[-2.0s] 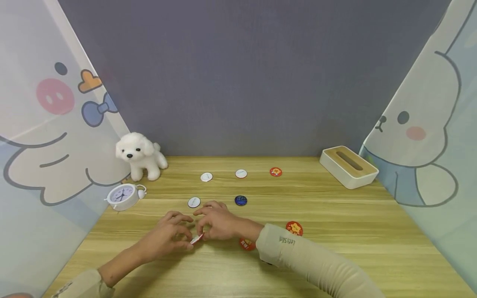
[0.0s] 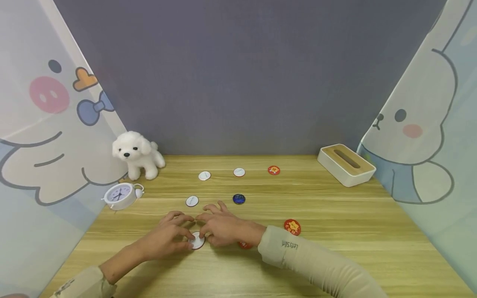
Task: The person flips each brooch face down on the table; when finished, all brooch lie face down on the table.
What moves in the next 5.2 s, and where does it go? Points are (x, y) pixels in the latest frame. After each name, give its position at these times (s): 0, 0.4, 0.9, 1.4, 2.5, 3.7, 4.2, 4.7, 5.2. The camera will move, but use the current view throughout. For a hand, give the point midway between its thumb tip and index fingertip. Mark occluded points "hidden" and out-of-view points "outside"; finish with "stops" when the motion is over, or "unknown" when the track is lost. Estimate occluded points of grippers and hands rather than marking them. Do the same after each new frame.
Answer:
left hand: (190, 250) (200, 217) (229, 197) (236, 200) (235, 201) (234, 201) (234, 200) (236, 202) (237, 206)
right hand: (202, 244) (217, 212) (242, 198) (239, 200) (238, 201) (239, 198) (240, 198) (241, 202) (242, 204)

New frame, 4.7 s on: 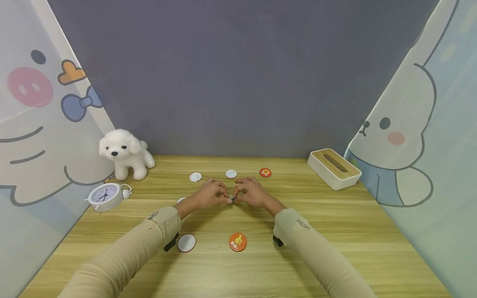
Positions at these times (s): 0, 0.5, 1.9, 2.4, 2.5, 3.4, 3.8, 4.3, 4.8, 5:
left hand: (228, 204) (229, 208) (227, 212) (227, 213) (227, 213) (227, 208) (228, 225) (230, 240) (233, 245) (234, 246)
right hand: (233, 204) (234, 206) (237, 208) (237, 209) (237, 209) (239, 208) (243, 224) (243, 239) (240, 244) (240, 245)

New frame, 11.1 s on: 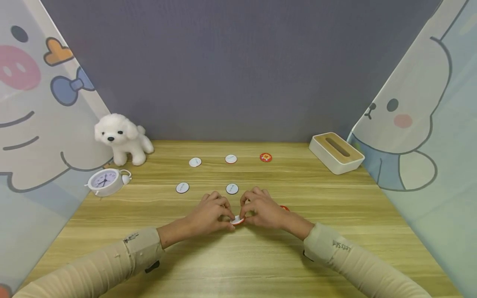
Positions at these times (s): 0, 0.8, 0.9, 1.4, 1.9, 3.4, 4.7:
left hand: (233, 230) (234, 231) (234, 231) (232, 231) (232, 231) (276, 208) (281, 215)
right hand: (240, 228) (243, 228) (243, 227) (241, 228) (242, 229) (288, 211) (284, 218)

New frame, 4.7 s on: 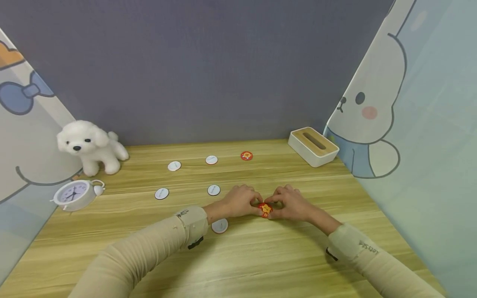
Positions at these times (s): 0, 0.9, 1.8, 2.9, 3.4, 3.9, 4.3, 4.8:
right hand: (266, 215) (266, 214) (268, 211) (270, 212) (270, 216) (271, 218) (271, 220) (274, 221)

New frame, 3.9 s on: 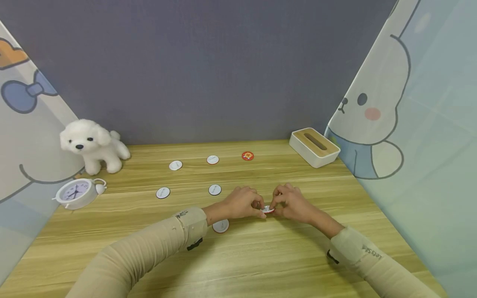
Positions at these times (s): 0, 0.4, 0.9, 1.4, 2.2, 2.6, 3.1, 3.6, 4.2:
left hand: (265, 219) (264, 220) (264, 221) (263, 221) (263, 221) (263, 220) (252, 171) (244, 152) (245, 155)
right hand: (271, 218) (271, 220) (275, 221) (276, 221) (275, 221) (274, 221) (270, 178) (258, 155) (250, 155)

